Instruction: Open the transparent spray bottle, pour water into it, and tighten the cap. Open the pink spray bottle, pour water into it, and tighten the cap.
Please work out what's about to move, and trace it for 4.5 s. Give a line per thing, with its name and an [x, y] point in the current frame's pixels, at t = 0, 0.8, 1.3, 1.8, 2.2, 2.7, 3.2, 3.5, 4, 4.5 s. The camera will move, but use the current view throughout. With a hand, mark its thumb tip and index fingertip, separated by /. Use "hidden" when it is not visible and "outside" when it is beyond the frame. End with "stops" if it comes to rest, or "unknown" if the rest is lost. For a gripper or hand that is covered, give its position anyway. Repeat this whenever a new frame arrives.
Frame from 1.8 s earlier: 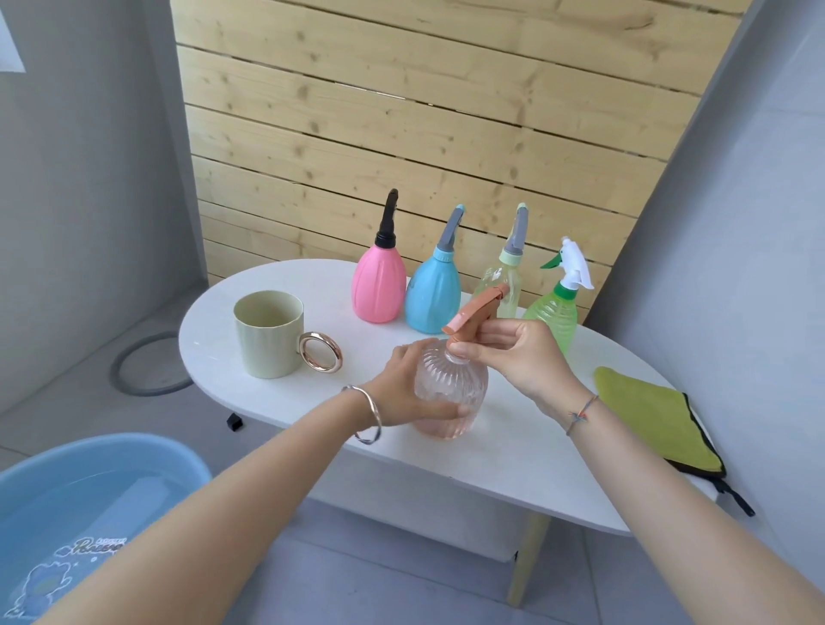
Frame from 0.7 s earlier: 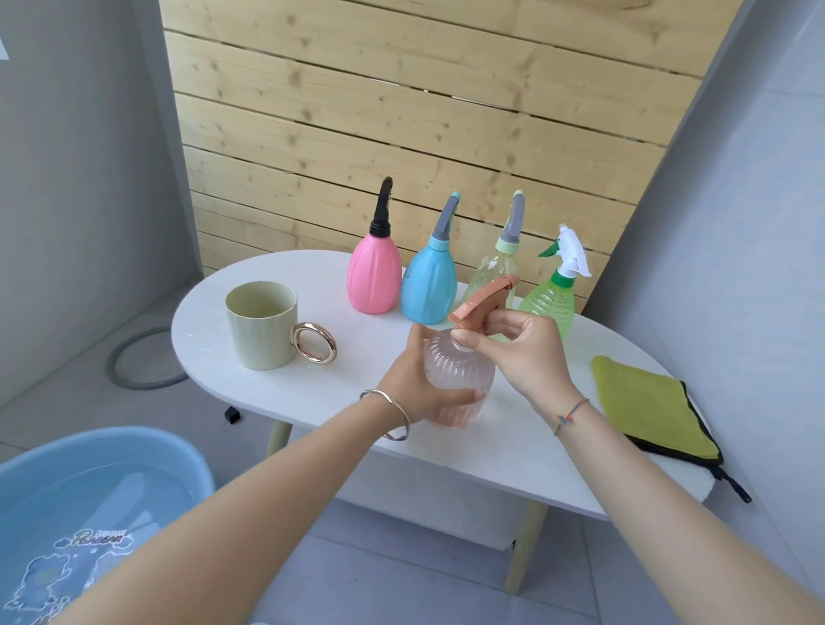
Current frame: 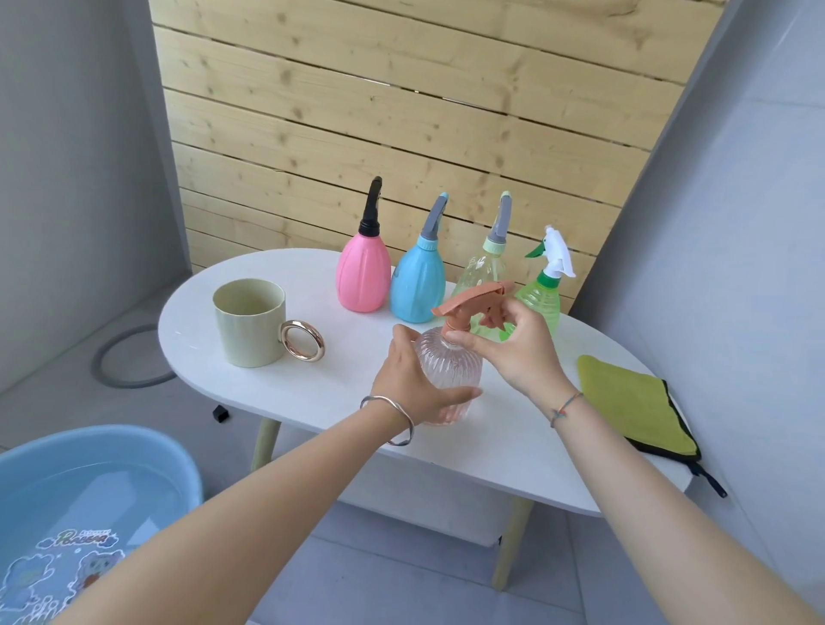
transparent spray bottle with orange trigger: [449, 362] [447, 362] [464, 364] [466, 360] [376, 253] [284, 245] [296, 257] stops
pink spray bottle: [363, 273] [363, 273] [363, 273] [363, 273] [363, 273] [363, 273] [363, 273] [363, 273] [357, 271] [407, 257]
black spray head with tube: [371, 207] [371, 207] [371, 207] [371, 207] [371, 207] [371, 207] [371, 207] [371, 207] [371, 203] [436, 134]
left hand: [477, 388]/[422, 344] [467, 386]/[435, 329] [480, 393]/[439, 340] [412, 323]/[392, 303] [304, 220]/[301, 212] [244, 188]/[274, 220] [243, 192]/[282, 231] [269, 188]/[282, 223] [320, 230]/[311, 205] [433, 270]/[404, 230]
right hand: [447, 332]/[472, 316] [441, 331]/[452, 316] [475, 330]/[515, 307] [466, 328]/[474, 313] [373, 210]/[378, 194] [281, 215]/[284, 203] [290, 228]/[294, 216] [302, 217]/[309, 184] [354, 229]/[362, 223] [417, 160]/[413, 159]

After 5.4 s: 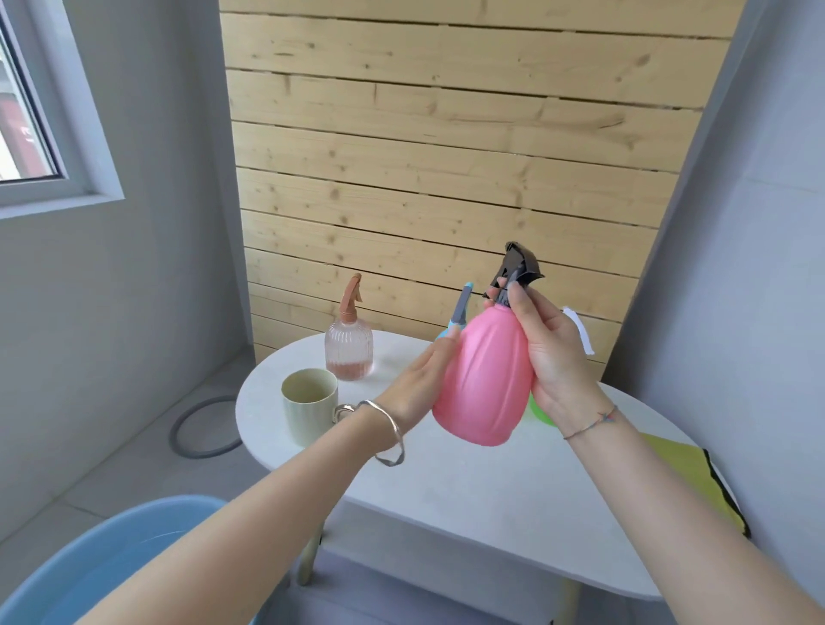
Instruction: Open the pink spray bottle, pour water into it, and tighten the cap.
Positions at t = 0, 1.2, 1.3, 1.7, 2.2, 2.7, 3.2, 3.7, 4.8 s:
pink spray bottle: [486, 376] [451, 404] [444, 418] [406, 437] [354, 443] [300, 458] [105, 559] outside outside
black spray head with tube: [516, 268] [515, 259] [535, 245] [482, 318] [435, 429] [425, 438] [425, 438] hidden hidden
pale green mug with ring handle: [311, 405] [311, 405] [311, 405] [311, 405] [311, 405] [311, 405] [227, 410] [147, 563] [151, 588]
left hand: [465, 329]/[475, 332] [444, 379]/[465, 384] [458, 395]/[463, 401] [417, 421]/[421, 414] [359, 423]/[370, 417] [303, 444]/[316, 426] [115, 553]/[125, 520] [15, 611]/[4, 595] [62, 619]/[35, 608]
right hand: [508, 288]/[493, 292] [516, 277]/[498, 265] [535, 261]/[526, 249] [484, 345]/[488, 326] [440, 447]/[441, 434] [381, 399]/[381, 405] [278, 395]/[271, 417] [160, 528]/[177, 544] [170, 559]/[192, 565]

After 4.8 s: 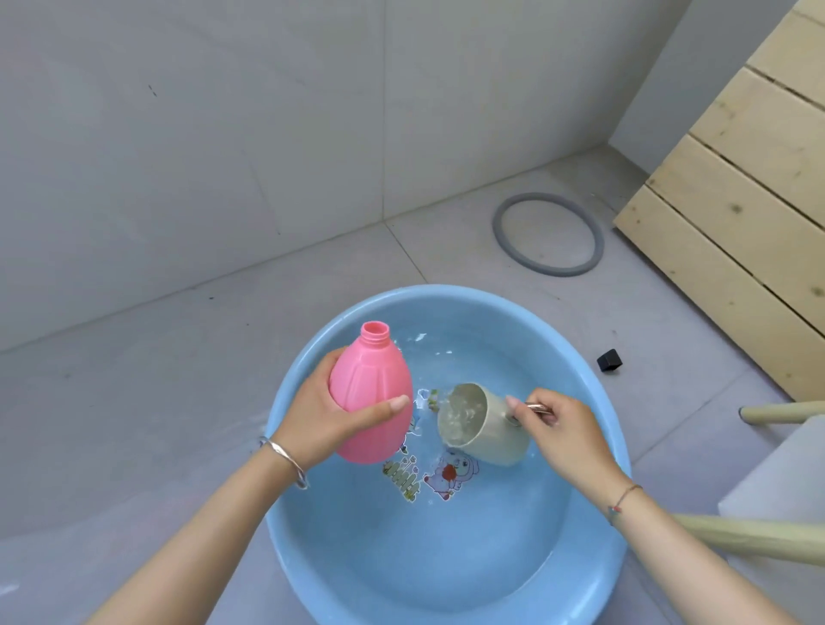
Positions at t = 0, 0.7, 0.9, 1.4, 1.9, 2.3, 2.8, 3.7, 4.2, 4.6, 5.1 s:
pink spray bottle: [371, 396] [389, 421] [396, 424] [397, 428] [397, 431] [400, 434] [404, 439] [408, 440] [410, 442] [410, 442] [383, 437]
pale green mug with ring handle: [482, 424] [498, 391] [491, 395] [488, 395] [492, 391] [494, 387] [492, 386] [479, 378] [467, 367] [460, 366] [496, 430]
left hand: [407, 410]/[373, 354] [425, 459]/[398, 384] [428, 466]/[402, 387] [428, 473]/[402, 394] [426, 477]/[400, 397] [430, 477]/[402, 401] [435, 481]/[408, 407] [441, 475]/[412, 408] [443, 479]/[415, 409] [442, 476]/[416, 408] [418, 459]/[388, 399]
right hand: [507, 398]/[533, 430] [570, 379]/[603, 407] [566, 376]/[597, 413] [550, 374]/[581, 397] [552, 368]/[589, 395] [551, 368]/[591, 393] [544, 370]/[585, 394] [519, 372]/[560, 394] [504, 375]/[543, 400] [496, 379]/[532, 404] [508, 402]/[539, 424]

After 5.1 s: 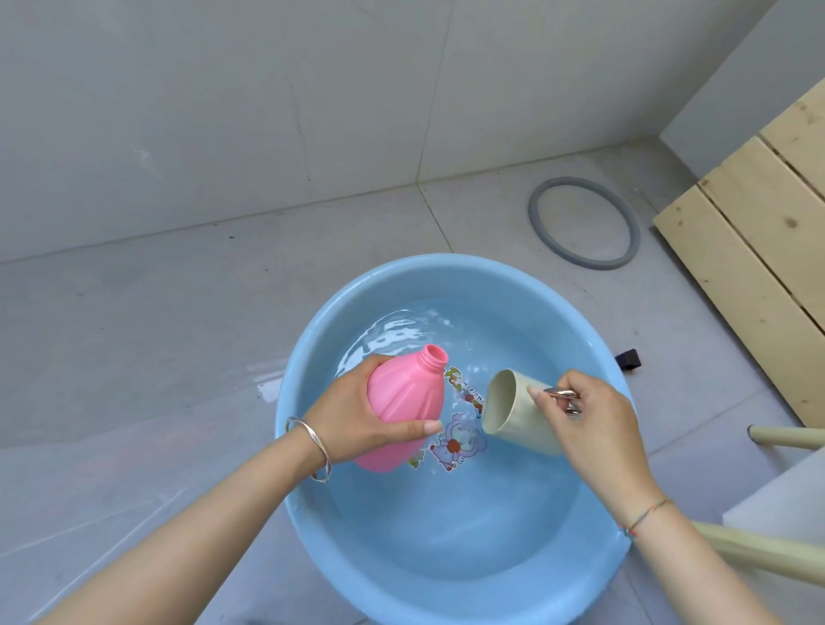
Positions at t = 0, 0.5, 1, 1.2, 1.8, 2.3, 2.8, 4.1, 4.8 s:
pink spray bottle: [402, 402] [400, 400] [402, 399] [410, 402] [415, 407] [412, 408] [416, 411] [420, 418] [418, 418]
pale green mug with ring handle: [525, 411] [512, 422] [515, 408] [526, 384] [529, 375] [539, 373] [544, 369] [536, 364] [522, 359]
left hand: [439, 429]/[409, 365] [435, 423]/[406, 363] [439, 424]/[410, 361] [444, 434]/[416, 367] [449, 445]/[423, 368] [445, 446]/[419, 371] [447, 450]/[423, 375] [453, 460]/[430, 383] [450, 457]/[426, 383]
right hand: [531, 386]/[562, 412] [519, 404]/[549, 433] [572, 399]/[602, 433] [592, 379]/[610, 406] [597, 369]/[622, 406] [590, 364]/[632, 403] [605, 367]/[633, 396] [557, 370]/[593, 401] [532, 377]/[565, 411]

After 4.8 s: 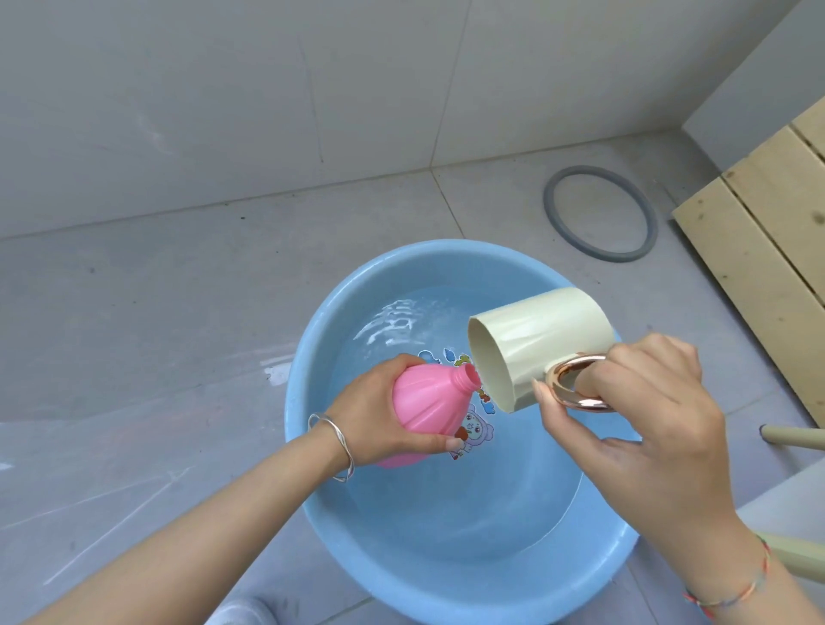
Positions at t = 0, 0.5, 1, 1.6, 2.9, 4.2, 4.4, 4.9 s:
pale green mug with ring handle: [541, 347] [534, 404] [528, 409] [552, 370] [565, 357] [558, 355] [558, 352] [554, 346]
right hand: [551, 366]/[584, 401] [547, 392]/[579, 410] [534, 395]/[563, 411] [624, 363]/[652, 394] [615, 359]/[663, 398] [588, 355]/[627, 388] [585, 356]/[622, 386] [565, 359]/[601, 391]

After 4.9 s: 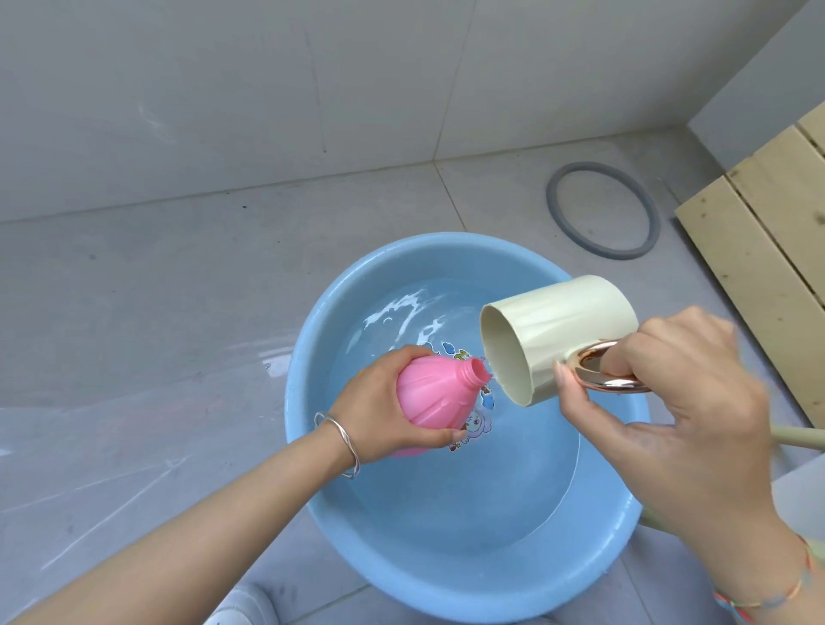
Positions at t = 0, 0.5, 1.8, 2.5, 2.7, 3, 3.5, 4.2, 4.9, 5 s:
pink spray bottle: [436, 397] [435, 396] [432, 393] [435, 392] [434, 392] [435, 392] [430, 387] [508, 392] hidden hidden
pale green mug with ring handle: [557, 338] [543, 337] [554, 363] [554, 337] [554, 335] [555, 329] [564, 352] [666, 421] hidden hidden
left hand: [466, 438]/[442, 360] [466, 438]/[443, 361] [464, 432]/[436, 358] [467, 433]/[440, 356] [466, 431]/[440, 355] [467, 431]/[439, 356] [467, 428]/[436, 351] [599, 469]/[517, 303] unknown
right hand: [568, 351]/[603, 383] [550, 355]/[582, 391] [597, 354]/[635, 387] [571, 346]/[605, 381] [567, 349]/[601, 384] [557, 351]/[589, 387] [616, 350]/[642, 384] [770, 414]/[801, 478] unknown

